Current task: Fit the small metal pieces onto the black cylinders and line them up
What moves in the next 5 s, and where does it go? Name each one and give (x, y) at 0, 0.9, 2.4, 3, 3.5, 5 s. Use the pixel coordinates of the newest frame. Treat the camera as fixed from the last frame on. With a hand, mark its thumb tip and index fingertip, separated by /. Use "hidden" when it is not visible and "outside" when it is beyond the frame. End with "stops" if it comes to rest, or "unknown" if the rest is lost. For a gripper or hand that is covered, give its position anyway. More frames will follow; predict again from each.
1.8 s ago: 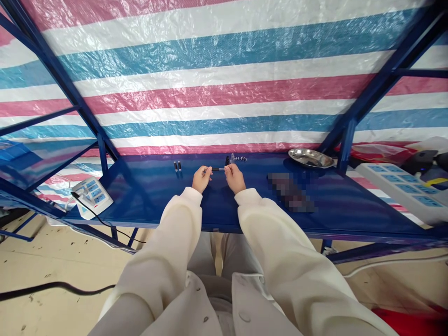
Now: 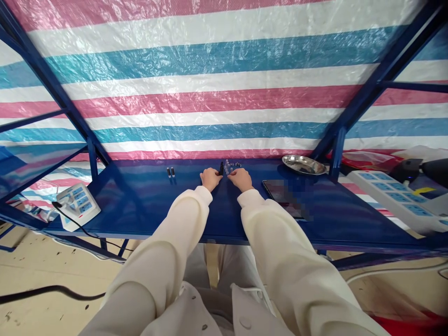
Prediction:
black cylinder: (173, 173) (173, 173) (174, 171) (209, 171) (207, 178) (207, 177)
small metal piece: (172, 169) (172, 169) hidden (215, 170) (215, 177) (214, 175)
left hand: (223, 176)/(220, 178) (224, 177)/(220, 177) (174, 170)/(176, 171) (212, 170)/(213, 168) (212, 176)/(212, 176) (205, 170)/(209, 178)
right hand: (229, 176)/(229, 176) (227, 176)/(228, 177) (220, 175)/(220, 173) (223, 170)/(218, 176) (220, 172)/(220, 181) (215, 177)/(215, 175)

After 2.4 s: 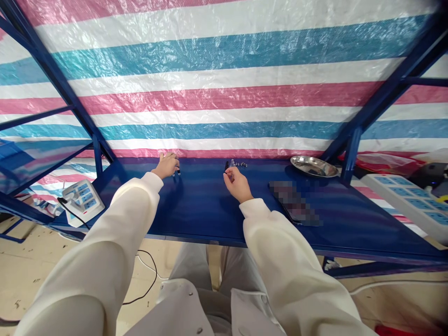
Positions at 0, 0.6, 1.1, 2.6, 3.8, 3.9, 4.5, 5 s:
black cylinder: (178, 170) (213, 171) (211, 178) (212, 176) (205, 174) (207, 178) (225, 175) (225, 176)
small metal piece: hidden (220, 170) (220, 177) (219, 175) (228, 176) (234, 177) stops
left hand: (178, 168)/(179, 170) (217, 170)/(218, 168) (216, 176)/(217, 176) (210, 169)/(213, 178) (211, 173)/(208, 174) (216, 177)/(213, 178) (227, 178)/(227, 178) (227, 181)/(225, 181)
right hand: (225, 175)/(225, 173) (228, 170)/(223, 175) (226, 172)/(225, 181) (220, 177)/(220, 175) (227, 181)/(227, 181) (234, 181)/(233, 180) stops

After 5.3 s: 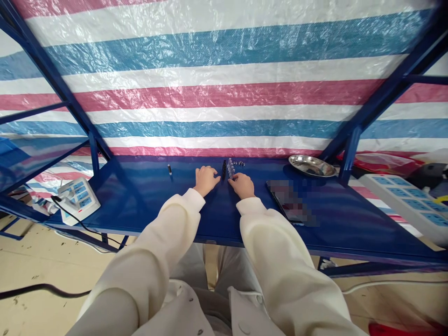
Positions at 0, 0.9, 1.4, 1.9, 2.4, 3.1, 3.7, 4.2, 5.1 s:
black cylinder: (169, 170) (177, 169) (204, 170) (207, 178) (208, 176) (201, 176) (222, 178) (222, 181) (213, 181)
small metal piece: (169, 166) (194, 169) (211, 170) (215, 178) (215, 176) (222, 175) (232, 179) stops
left hand: (219, 176)/(217, 175) (176, 165)/(178, 167) (203, 169)/(202, 169) (211, 174)/(208, 174) (205, 169)/(204, 179) (211, 174)/(208, 174) (227, 179)/(224, 181) (225, 184)/(220, 184) (213, 183)/(213, 182)
right hand: (230, 179)/(232, 178) (230, 171)/(233, 176) (217, 177)/(215, 175) (218, 176)/(219, 182) (215, 178)/(214, 175) (223, 182)/(224, 183) (231, 181)/(232, 183) stops

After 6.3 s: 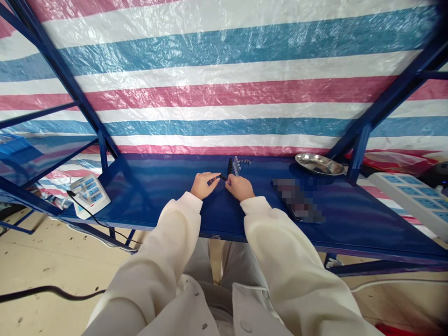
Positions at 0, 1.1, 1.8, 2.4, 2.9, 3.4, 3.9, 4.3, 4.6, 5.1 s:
black cylinder: hidden hidden hidden hidden (230, 170) (230, 170) (228, 171) (212, 173) stops
black cylinder: (214, 179) (212, 176) (173, 167) stops
small metal piece: hidden hidden hidden hidden hidden hidden hidden (236, 174) (234, 174) (227, 174)
small metal piece: (224, 178) (219, 178) (173, 164) stops
left hand: (219, 179)/(222, 175) (219, 177)/(215, 181) (174, 172)/(174, 174) (176, 171)/(175, 174) (178, 171)/(173, 174) (227, 184)/(230, 169) (225, 175)/(226, 174) (218, 173)/(216, 173) stops
right hand: (227, 183)/(228, 182) (220, 182)/(217, 177) (226, 176)/(222, 172) (229, 174)/(226, 170) (241, 169)/(240, 169) (242, 176)/(243, 172) (236, 177)/(239, 176) (235, 176)/(237, 177) (234, 176)/(235, 177) (227, 180)/(228, 182)

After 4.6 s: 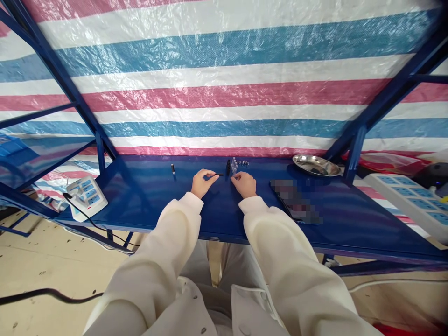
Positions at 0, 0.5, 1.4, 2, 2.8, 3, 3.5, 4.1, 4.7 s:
black cylinder: (211, 176) (210, 176) (213, 180) (213, 179) (184, 164) (180, 166) (177, 169) stops
small metal piece: (232, 175) (225, 176) (223, 180) (222, 180) (185, 167) (180, 165) (177, 166) stops
left hand: (218, 176)/(216, 175) (217, 173)/(215, 173) (220, 180)/(220, 179) (219, 179)/(219, 178) (184, 162)/(184, 162) (179, 164)/(179, 164) (176, 163)/(176, 166) (177, 164)/(176, 165) (191, 157)/(191, 158)
right hand: (233, 178)/(233, 179) (226, 181)/(226, 183) (226, 181)/(225, 183) (224, 181)/(225, 184) (221, 182)/(220, 180) (222, 182)/(220, 181) (222, 181)/(220, 181) (223, 181)/(221, 182) (229, 180)/(227, 180)

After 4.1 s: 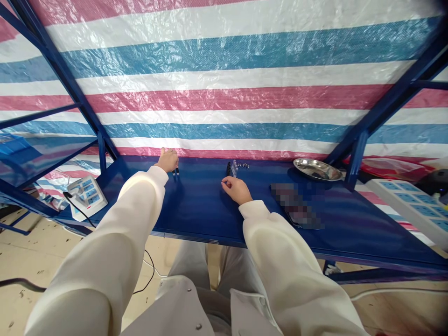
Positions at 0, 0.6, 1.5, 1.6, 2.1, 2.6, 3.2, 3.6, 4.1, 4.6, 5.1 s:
black cylinder: hidden hidden (228, 170) (223, 174) (210, 177) (209, 177) (210, 174) (214, 174) (216, 176) (213, 177) (202, 165)
small metal piece: hidden hidden hidden (234, 175) (233, 173) (231, 176) (221, 174) (223, 173) (224, 175) (220, 177) (206, 166)
left hand: (177, 165)/(176, 166) (191, 159)/(192, 160) (225, 177)/(225, 177) (223, 177)/(222, 177) (213, 177)/(212, 177) (211, 176)/(210, 177) (210, 174)/(207, 174) (213, 173)/(209, 174) (217, 177)/(214, 175) (217, 176)/(215, 175) (202, 162)/(204, 165)
right hand: (223, 183)/(221, 184) (229, 183)/(228, 183) (235, 182)/(234, 180) (234, 183)/(234, 179) (230, 181)/(231, 176) (229, 180)/(227, 178) (225, 174)/(224, 173) (230, 170)/(229, 171) (230, 170)/(227, 171) (222, 178)/(220, 171) (221, 182)/(217, 175)

